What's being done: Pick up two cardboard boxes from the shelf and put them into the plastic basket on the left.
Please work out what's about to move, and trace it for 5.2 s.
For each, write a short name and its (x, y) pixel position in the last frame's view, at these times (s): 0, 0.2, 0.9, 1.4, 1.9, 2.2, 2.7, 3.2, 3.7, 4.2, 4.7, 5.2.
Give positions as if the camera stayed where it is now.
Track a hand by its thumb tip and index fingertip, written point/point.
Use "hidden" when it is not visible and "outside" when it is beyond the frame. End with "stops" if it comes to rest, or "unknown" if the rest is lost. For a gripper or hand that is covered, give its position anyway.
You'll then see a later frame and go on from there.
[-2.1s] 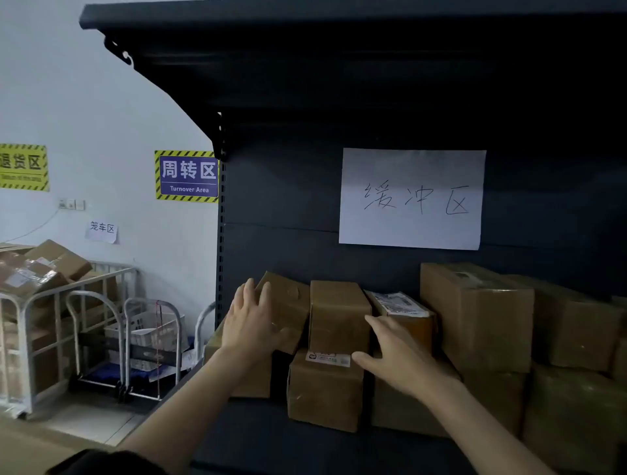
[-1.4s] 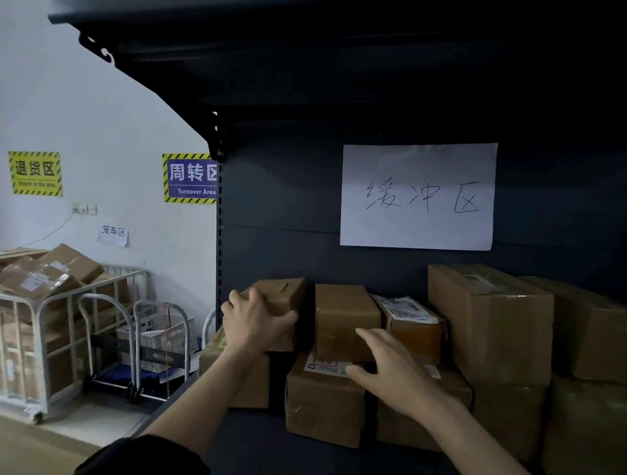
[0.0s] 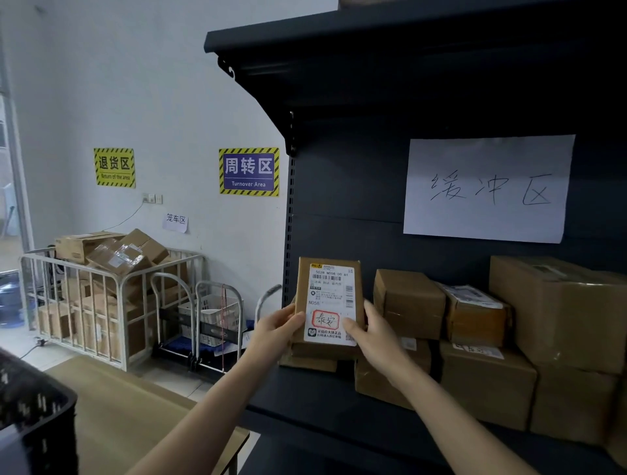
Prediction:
small cardboard box with white label: (328, 308) (316, 337) (308, 350) (308, 350) (308, 350) (308, 350) (308, 350) (308, 350) (308, 350) (308, 350) (308, 350) (303, 359)
small cardboard box with white label: (409, 303) (409, 303) (409, 303) (413, 302) (410, 300) (414, 295) (413, 301) (424, 300) (404, 322) (411, 321) (390, 372) (377, 376)
left hand: (304, 317)/(311, 307) (292, 353)/(292, 322) (331, 317)/(313, 275) (405, 296)/(381, 282) (399, 285)/(385, 291) (387, 282)/(385, 292) (382, 299)/(395, 318) (394, 302)/(403, 307) (378, 311)/(377, 320) (380, 337)/(388, 318) (354, 405)/(361, 364) (291, 376)/(269, 350)
right hand: (342, 316)/(344, 297) (329, 358)/(336, 322) (383, 340)/(396, 307) (454, 328)/(466, 307) (419, 310)/(446, 294) (430, 310)/(445, 281) (423, 314)/(412, 287) (427, 298)/(410, 271) (444, 305)/(449, 290) (442, 344)/(449, 335) (401, 410)/(422, 367) (396, 410)/(409, 372)

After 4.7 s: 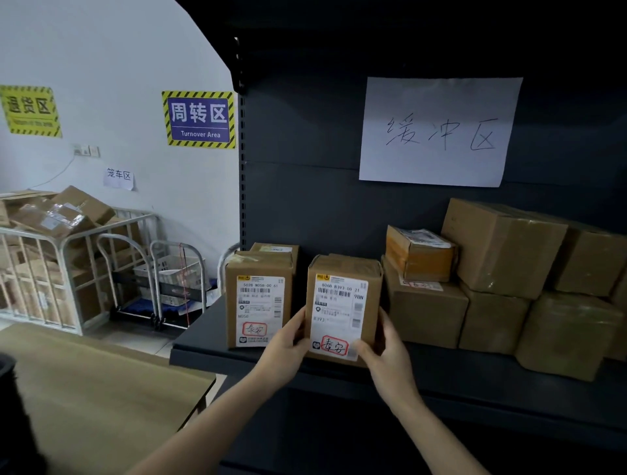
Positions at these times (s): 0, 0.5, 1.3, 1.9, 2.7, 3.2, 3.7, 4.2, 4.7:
small cardboard box with white label: (259, 301) (257, 303) (219, 300) (114, 319) outside hidden hidden hidden hidden
small cardboard box with white label: (342, 309) (330, 314) (297, 306) (216, 299) outside hidden hidden hidden outside
left hand: (308, 340)/(315, 303) (246, 319)/(222, 297) (192, 298)/(207, 291) (65, 335)/(79, 309) unknown
right hand: (350, 340)/(370, 302) (346, 340)/(359, 308) (315, 311)/(319, 295) (237, 310)/(236, 284) outside unknown

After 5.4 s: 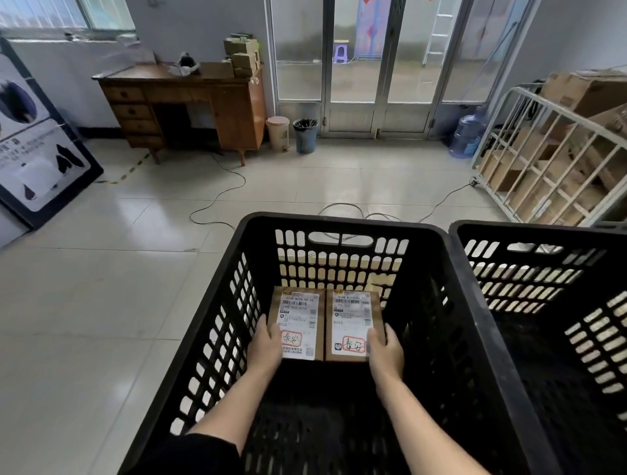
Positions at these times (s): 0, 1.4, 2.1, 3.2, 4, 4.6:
left hand: (275, 322)/(272, 316) (304, 339)/(287, 309) (309, 405)/(290, 342) unknown
right hand: (371, 331)/(379, 323) (346, 340)/(354, 315) (375, 421)/(399, 371) unknown

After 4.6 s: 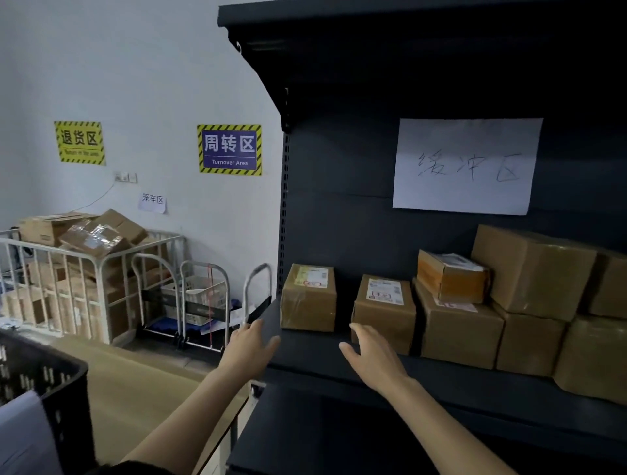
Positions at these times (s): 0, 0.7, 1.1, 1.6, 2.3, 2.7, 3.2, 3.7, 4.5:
cardboard box with yellowish tape: (309, 297) (306, 293) (305, 271) (302, 288) stops
small cardboard box with white label: (384, 311) (384, 311) (384, 311) (384, 311) (384, 311) (384, 311) (385, 314) (379, 299) (370, 304)
left hand: (276, 336)/(260, 319) (289, 283)/(295, 291) (284, 289)/(291, 274) (278, 327)/(280, 287) (303, 332)/(288, 307) (360, 315)/(343, 298) (368, 303)/(363, 299) (361, 329)/(354, 300) (342, 365)/(337, 335)
right hand: (341, 339)/(349, 317) (324, 284)/(329, 286) (319, 291)/(328, 278) (313, 329)/(320, 304) (339, 326)/(342, 294) (404, 316)/(414, 295) (402, 317)/(405, 307) (396, 338)/(405, 316) (384, 348)/(394, 329)

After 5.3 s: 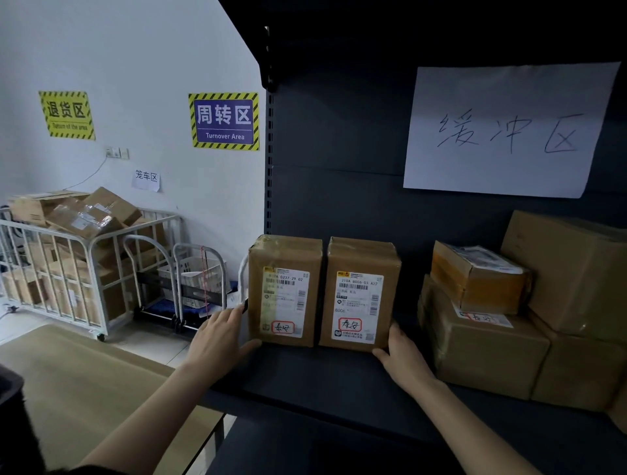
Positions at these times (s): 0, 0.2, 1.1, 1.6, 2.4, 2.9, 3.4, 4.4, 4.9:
cardboard box with yellowish tape: (284, 291) (285, 290) (289, 286) (301, 289) (136, 352) hidden hidden hidden hidden
small cardboard box with white label: (360, 295) (359, 294) (366, 291) (385, 294) (274, 327) outside hidden hidden outside
left hand: (263, 335)/(244, 295) (270, 337)/(256, 297) (275, 334)/(272, 300) (285, 343)/(277, 305) (128, 433)/(112, 376) unknown
right hand: (374, 347)/(379, 322) (368, 345)/(377, 314) (369, 329)/(382, 294) (391, 336)/(406, 295) (288, 383)/(300, 327) outside unknown

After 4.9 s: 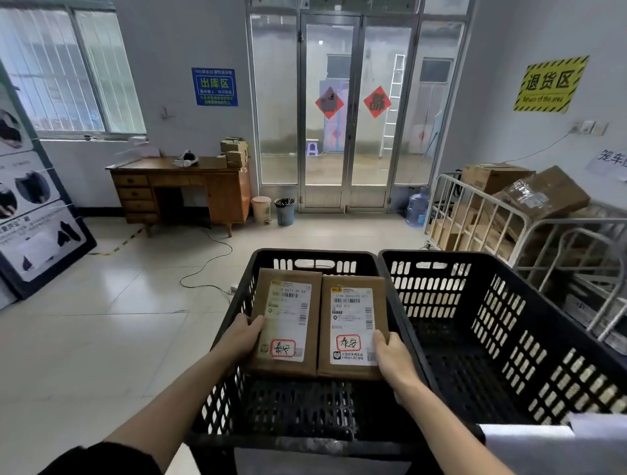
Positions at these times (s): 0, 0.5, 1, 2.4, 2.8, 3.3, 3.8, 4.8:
cardboard box with yellowish tape: (285, 322) (282, 351) (280, 369) (283, 373) stops
small cardboard box with white label: (353, 326) (342, 353) (337, 371) stops
left hand: (264, 315)/(259, 326) (265, 349)/(270, 362) (266, 374)/(268, 383) (276, 402)/(273, 351) (280, 396)/(278, 347) (283, 379)/(280, 329) (282, 396)/(279, 343) outside
right hand: (377, 329)/(372, 338) (361, 358)/(350, 365) (356, 384)/(342, 384) (330, 399)/(329, 361) (330, 395)/(331, 358) (329, 385)/(335, 351) (332, 400)/(346, 361) outside

